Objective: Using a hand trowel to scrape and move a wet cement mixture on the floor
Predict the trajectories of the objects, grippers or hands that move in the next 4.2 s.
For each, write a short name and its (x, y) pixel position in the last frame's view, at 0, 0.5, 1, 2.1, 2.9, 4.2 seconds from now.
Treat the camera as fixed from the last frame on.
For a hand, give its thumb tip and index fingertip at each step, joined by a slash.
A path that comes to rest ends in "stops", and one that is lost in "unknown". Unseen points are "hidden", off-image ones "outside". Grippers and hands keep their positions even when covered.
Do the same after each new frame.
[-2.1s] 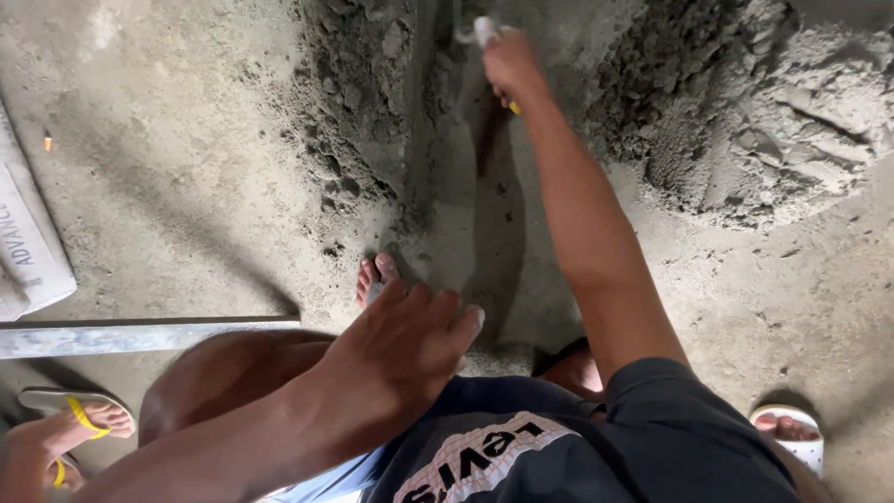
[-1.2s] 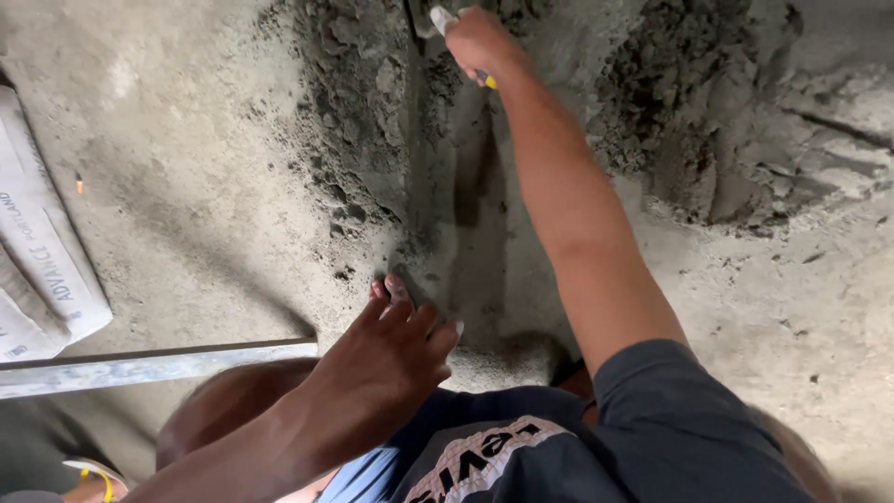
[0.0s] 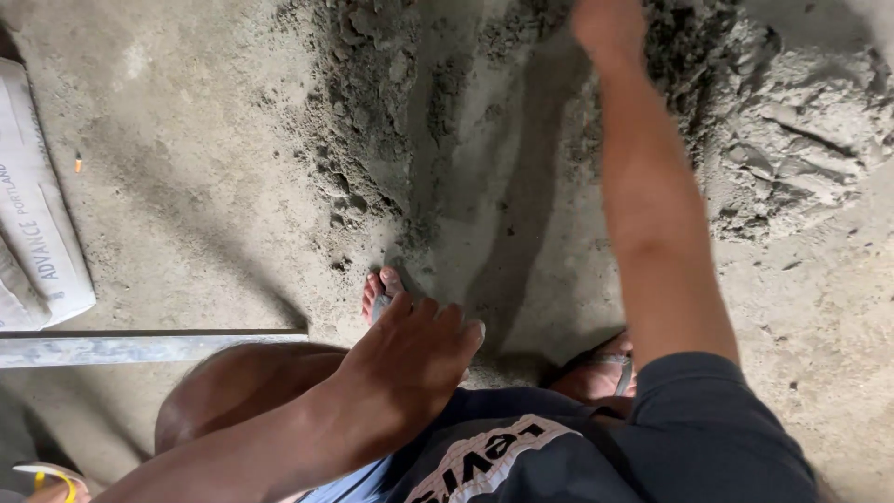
metal hand trowel with yellow-tipped handle: hidden (448, 146) (437, 108) (457, 46) (447, 23) (456, 157)
left hand: (447, 358)/(467, 343) (470, 356)/(478, 344) (439, 338)/(453, 325) (453, 366)/(466, 329) (452, 367)/(468, 332) (450, 378)/(460, 365)
right hand: (564, 20)/(570, 10) (476, 165)/(476, 156) (461, 120)/(460, 119) (477, 47)/(481, 76) (476, 33)/(482, 39) (481, 168)/(484, 178)

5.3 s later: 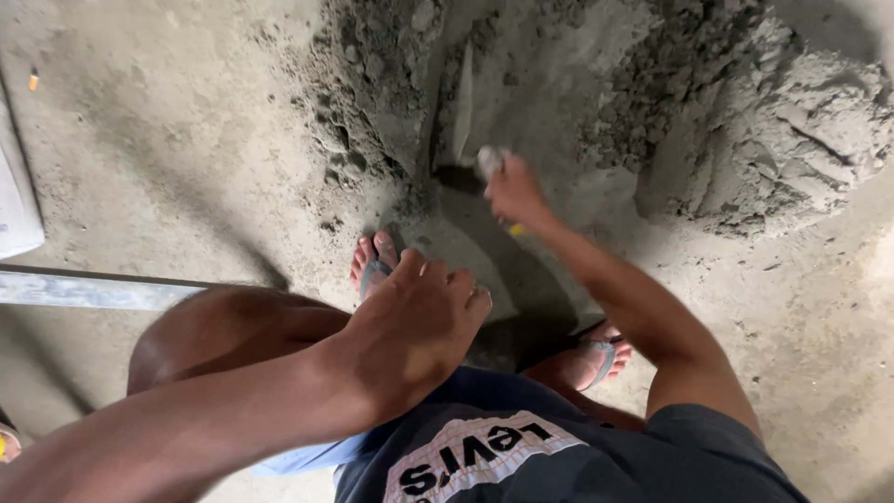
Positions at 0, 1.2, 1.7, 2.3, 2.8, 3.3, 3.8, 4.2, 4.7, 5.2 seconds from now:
metal hand trowel with yellow-tipped handle: (467, 140) (429, 189) (469, 132) (493, 197) (495, 223) (505, 126) (522, 122) (619, 54) (584, 265) (506, 172)
left hand: (456, 343)/(466, 322) (451, 321)/(463, 301) (448, 335)/(464, 321) (450, 343)/(468, 317) (460, 339)/(469, 320) (458, 352)/(474, 327) (458, 344)/(466, 329) (461, 360)/(485, 328) (481, 360)/(491, 339) (487, 339)/(485, 335)
right hand: (492, 164)/(493, 158) (450, 218)/(462, 202) (488, 158)/(506, 140) (508, 211)/(530, 214) (512, 224)/(523, 213) (534, 115)/(547, 117) (543, 131)/(555, 109) (638, 73)/(647, 66) (589, 262)/(588, 245) (540, 182)/(552, 178)

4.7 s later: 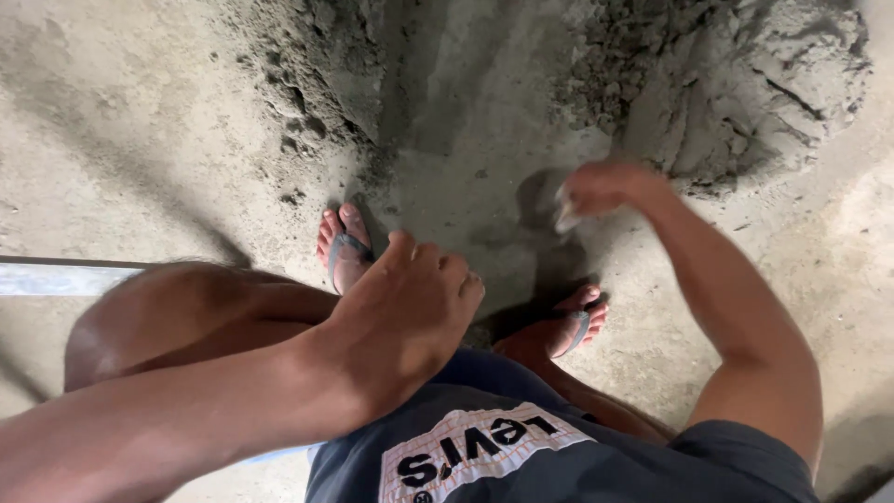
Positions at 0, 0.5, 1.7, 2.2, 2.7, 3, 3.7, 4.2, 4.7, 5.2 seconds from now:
metal hand trowel with yellow-tipped handle: (556, 226) (470, 128) (376, 114) (388, 59) (383, 55) (391, 13) (391, 20) (386, 101) (383, 14) (387, 88)
left hand: (443, 329)/(454, 306) (450, 307)/(449, 303) (391, 305)/(392, 300) (395, 293)/(394, 295) (370, 286)/(371, 285) (382, 299)/(382, 297) (360, 277)/(366, 282) (367, 279)/(372, 285) (372, 283)/(382, 280) (363, 283)/(381, 273)
right hand: (560, 223)/(560, 206) (506, 137)/(520, 133) (400, 161)/(425, 134) (411, 105)/(438, 87) (404, 97)/(429, 73) (412, 62)/(437, 36) (414, 59)/(433, 40) (412, 155)/(430, 127) (409, 60)/(430, 32) (406, 140)/(426, 118)

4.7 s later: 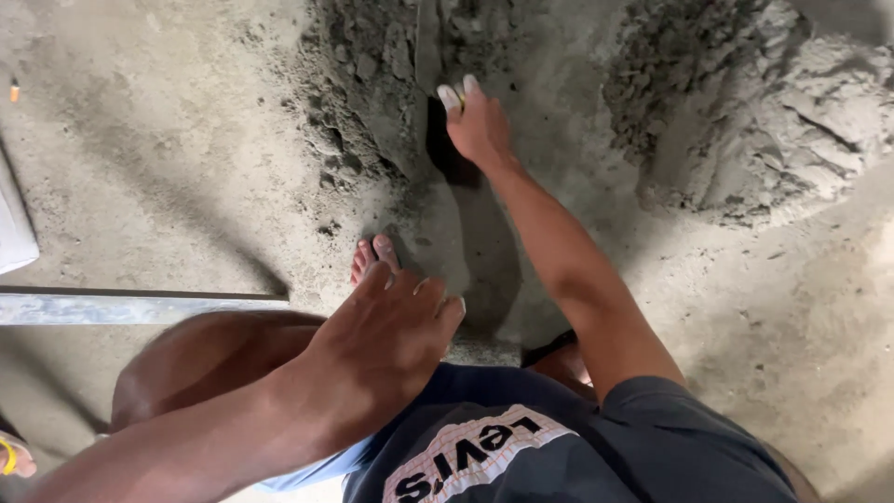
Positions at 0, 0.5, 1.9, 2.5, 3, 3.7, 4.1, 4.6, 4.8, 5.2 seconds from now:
metal hand trowel with yellow-tipped handle: (430, 64) (433, 132) (425, 114) (423, 144) (429, 90) (430, 70) (464, 20) (471, 163) (490, 141) (505, 110)
left hand: (435, 331)/(442, 327) (427, 332)/(442, 321) (448, 314)/(454, 305) (447, 322)/(450, 316) (446, 310)/(447, 306) (440, 343)/(450, 333) (450, 343)/(460, 325) (473, 336)/(471, 326) (480, 352)/(484, 333) (492, 368)/(502, 340)
right hand: (453, 105)/(472, 78) (450, 181)/(467, 158) (443, 165)/(461, 139) (449, 185)/(466, 164) (449, 127)/(465, 103) (450, 118)/(468, 92) (480, 39)/(503, 29) (492, 157)/(506, 145) (514, 128)/(523, 107) (533, 89)/(539, 76)

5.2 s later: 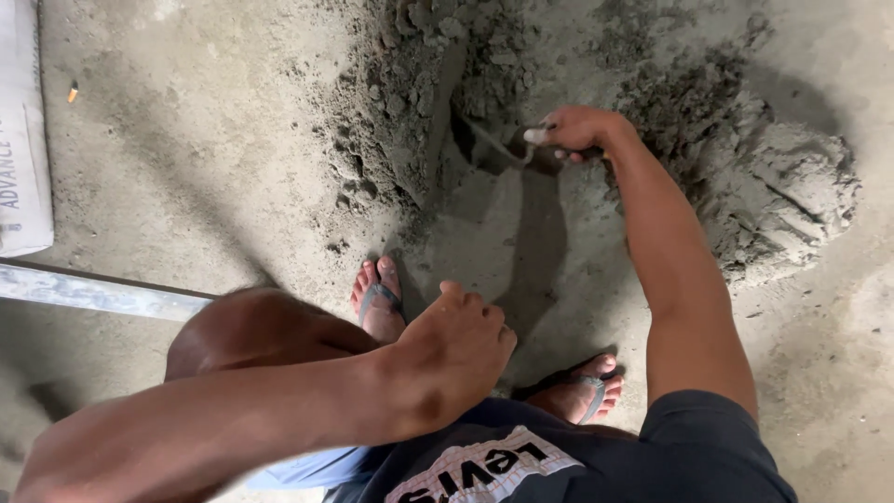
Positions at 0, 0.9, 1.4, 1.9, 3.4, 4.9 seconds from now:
metal hand trowel with yellow-tipped handle: (508, 151) (455, 221) (442, 195) (449, 155) (449, 130) (441, 146)
left hand: (481, 367)/(492, 344) (518, 352)/(536, 333) (514, 344)/(515, 331) (489, 333)/(499, 317) (440, 342)/(447, 333) (441, 340)/(456, 321)
right hand: (534, 134)/(540, 126) (466, 245)/(481, 227) (463, 219)/(459, 220) (469, 178)/(474, 173) (464, 165)/(470, 149) (454, 164)/(462, 159)

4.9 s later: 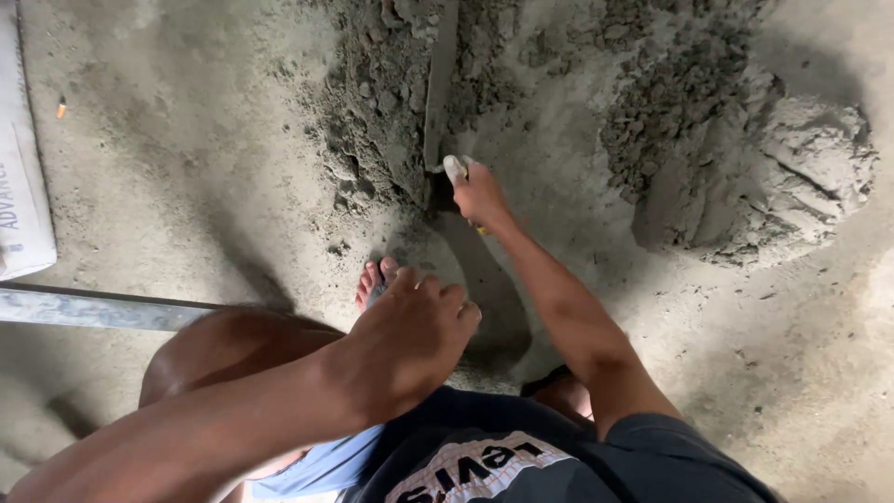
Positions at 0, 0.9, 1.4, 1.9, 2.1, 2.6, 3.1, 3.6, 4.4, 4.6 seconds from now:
metal hand trowel with yellow-tipped handle: (434, 145) (472, 188) (493, 214) (548, 44) (513, 127) (628, 38) (581, 78) (587, 79) (497, 117) (446, 163)
left hand: (442, 354)/(457, 333) (465, 354)/(470, 341) (473, 352)/(470, 347) (476, 360)/(474, 353) (469, 362)/(473, 353) (466, 384)/(478, 366) (482, 365)/(485, 351) (477, 378)/(492, 352) (482, 361)/(497, 337) (494, 355)/(492, 328)
right hand: (448, 163)/(457, 156) (496, 178)/(506, 201) (523, 198)/(534, 209) (568, 68)/(577, 54) (561, 144)/(545, 141) (653, 68)/(666, 55) (574, 110)/(600, 96) (556, 123)/(563, 132) (499, 168)/(526, 143) (451, 213)/(475, 179)

